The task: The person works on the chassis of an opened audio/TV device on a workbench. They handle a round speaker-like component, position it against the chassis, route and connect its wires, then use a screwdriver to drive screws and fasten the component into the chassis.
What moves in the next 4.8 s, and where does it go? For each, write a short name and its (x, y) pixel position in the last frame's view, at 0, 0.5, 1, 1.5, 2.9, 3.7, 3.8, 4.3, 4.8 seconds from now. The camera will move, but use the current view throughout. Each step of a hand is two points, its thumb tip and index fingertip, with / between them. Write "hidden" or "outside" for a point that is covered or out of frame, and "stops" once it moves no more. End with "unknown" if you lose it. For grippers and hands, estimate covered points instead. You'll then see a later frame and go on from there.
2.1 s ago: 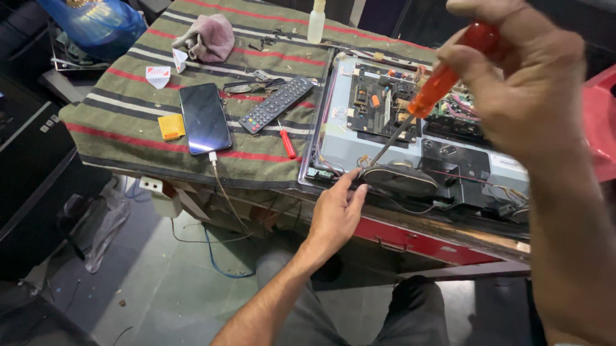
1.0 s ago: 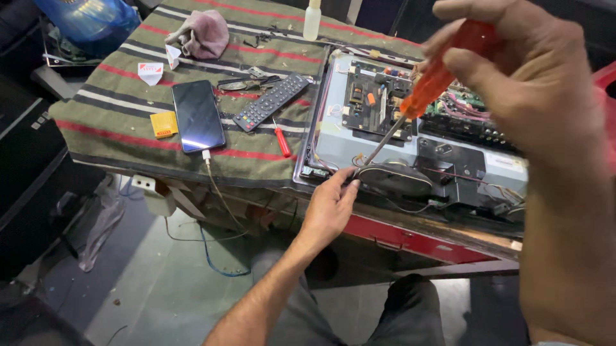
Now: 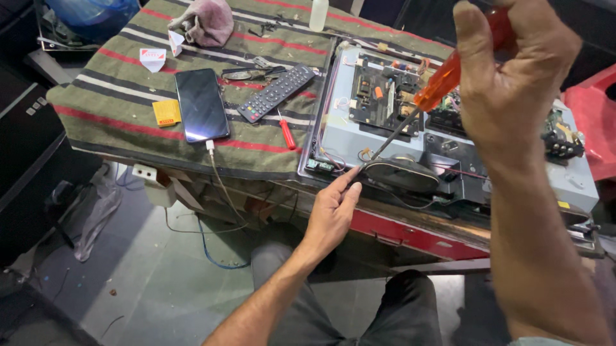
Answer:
large orange-handled screwdriver: (439, 84) (431, 79) (431, 78) (442, 84) (430, 74) (420, 73) (418, 74) (528, 50) (564, 61)
small metal screw: hidden hidden hidden hidden hidden hidden hidden (371, 134) (396, 137)
left hand: (359, 186)/(360, 168) (357, 178)/(362, 167) (310, 105)/(311, 91) (322, 112)/(328, 99) (322, 121)/(333, 118) (334, 130)/(345, 123) (336, 131)/(344, 125) (360, 134)/(372, 130) (386, 137)/(398, 141)
right hand: (470, 19)/(469, 27) (456, 17)/(449, 18) (464, 24)/(446, 35) (456, 24)/(451, 11) (428, 63)/(409, 56) (395, 91)/(390, 93) (392, 96)/(389, 96) (554, 34)/(514, 36) (593, 49)/(548, 50)

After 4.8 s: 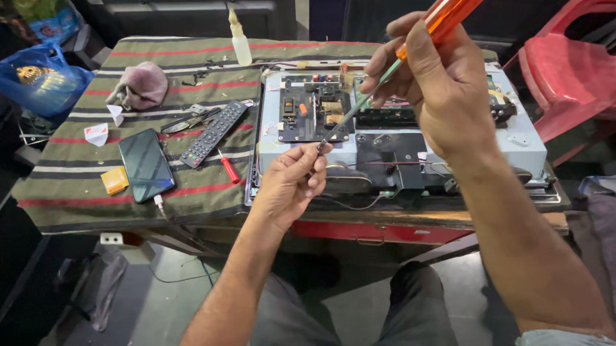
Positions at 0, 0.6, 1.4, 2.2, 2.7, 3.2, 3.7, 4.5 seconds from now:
large orange-handled screwdriver: (411, 46) (417, 46) (398, 79) (350, 83) (347, 92) (344, 104) (363, 102) (409, 94)
left hand: (311, 149)/(327, 149) (324, 145)/(342, 156) (373, 176)/(365, 165) (351, 184)/(351, 177) (343, 191)/(344, 184) (351, 186)/(345, 178) (371, 180)/(360, 174) (378, 180)/(368, 171)
right hand: (424, 31)/(398, 39) (375, 91)/(360, 91) (385, 134)/(382, 128) (370, 144)/(363, 132) (373, 152)/(361, 136) (360, 155)/(360, 146) (367, 151)/(367, 142) (392, 80)/(399, 18)

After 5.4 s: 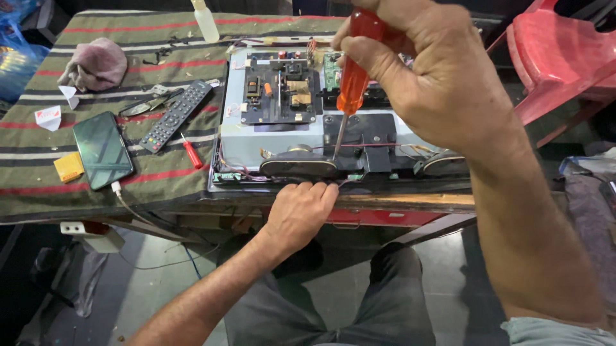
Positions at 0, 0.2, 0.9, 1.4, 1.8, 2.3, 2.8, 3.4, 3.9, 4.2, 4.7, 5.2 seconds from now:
small metal screw: (334, 161) (334, 162) (333, 161) (338, 158) (336, 155) (336, 151) (340, 148) (328, 154) (324, 163) (321, 162) (317, 161) (329, 161)
left hand: (325, 202)/(329, 194) (322, 199)/(329, 180) (317, 186)/(315, 183) (315, 187)/(312, 185) (315, 191)/(311, 190) (308, 189)/(308, 189) (306, 190)/(305, 189) (309, 186)/(304, 189) (315, 203)/(309, 177) (325, 202)/(320, 177) (324, 202)/(321, 175) (314, 206)/(321, 202)
right hand: (353, 41)/(348, 24) (356, 30)/(359, 40) (365, 28)/(336, 9) (359, 39)/(330, 9) (346, 48)/(346, 9) (342, 43)/outside (348, 41)/(324, 15) (353, 20)/outside (348, 44)/(344, 18) (336, 23)/outside (345, 38)/(348, 18) (364, 38)/(361, 19)

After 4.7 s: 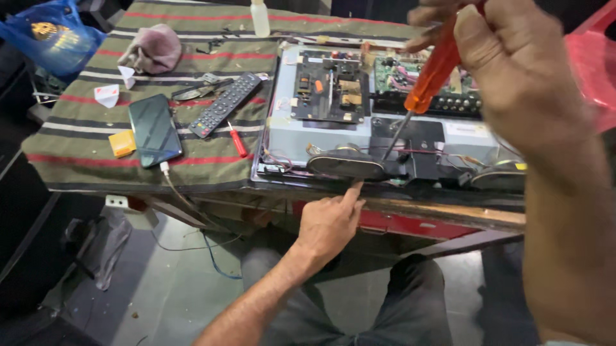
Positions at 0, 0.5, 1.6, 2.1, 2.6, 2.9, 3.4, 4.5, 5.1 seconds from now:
large orange-handled screwdriver: (429, 81) (433, 93) (431, 88) (437, 92) (441, 90) (444, 95) (446, 92) (441, 106) (436, 102)
left hand: (361, 204)/(361, 177) (349, 207)/(355, 204) (393, 142)/(392, 127) (406, 146)/(399, 145) (406, 149)/(397, 149) (407, 150)/(392, 154) (405, 151)/(389, 154) (394, 155)/(385, 134) (394, 148)/(385, 133)
right hand: (436, 42)/(438, 23) (452, 44)/(450, 24) (447, 71)/(482, 53) (460, 71)/(468, 57) (464, 54)/(492, 50) (446, 75)/(466, 57) (462, 62)/(495, 49) (425, 84)/(431, 50) (424, 82)/(431, 51)

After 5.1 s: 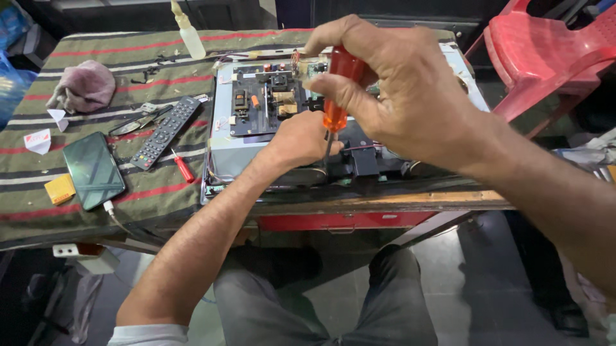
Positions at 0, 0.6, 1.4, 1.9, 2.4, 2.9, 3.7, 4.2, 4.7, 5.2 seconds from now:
large orange-handled screwdriver: (337, 104) (332, 102) (465, 18) (547, 37) (555, 57) (562, 65) outside outside (595, 164) (530, 131)
small metal screw: hidden hidden hidden (382, 112) (382, 117) (395, 126) hidden hidden hidden hidden
left hand: (339, 147)/(329, 135) (275, 93)/(290, 93) (311, 111)/(323, 96) (361, 104)/(374, 113) (369, 111)/(383, 112) (386, 132)/(393, 126) (396, 162)/(408, 128) (389, 165)/(406, 125) (395, 166)/(414, 122) (394, 173)/(413, 137)
right hand: (321, 87)/(321, 58) (316, 79)/(328, 53) outside/(486, 4) outside/(570, 28) outside/(575, 47) outside/(567, 48) (613, 90)/(592, 121) (603, 151)/(591, 188) (577, 127)/(554, 153) (525, 116)/(520, 124)

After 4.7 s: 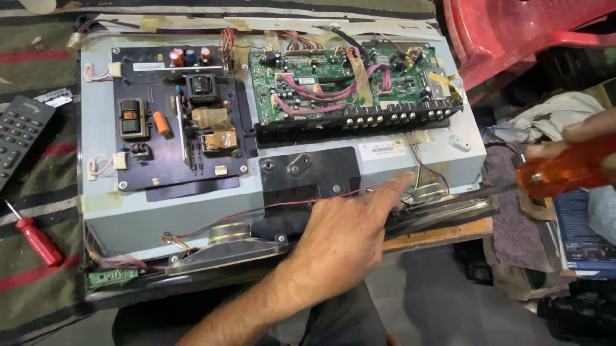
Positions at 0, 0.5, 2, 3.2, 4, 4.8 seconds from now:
large orange-handled screwdriver: (549, 177) (530, 177) (563, 194) (572, 194) (551, 188) (573, 206)
left hand: (377, 223)/(407, 170) (373, 227)/(399, 181) (381, 219)/(385, 204) stops
right hand: (541, 138)/(510, 159) (532, 164)/(514, 160) (560, 162)/outside outside (612, 149)/outside outside

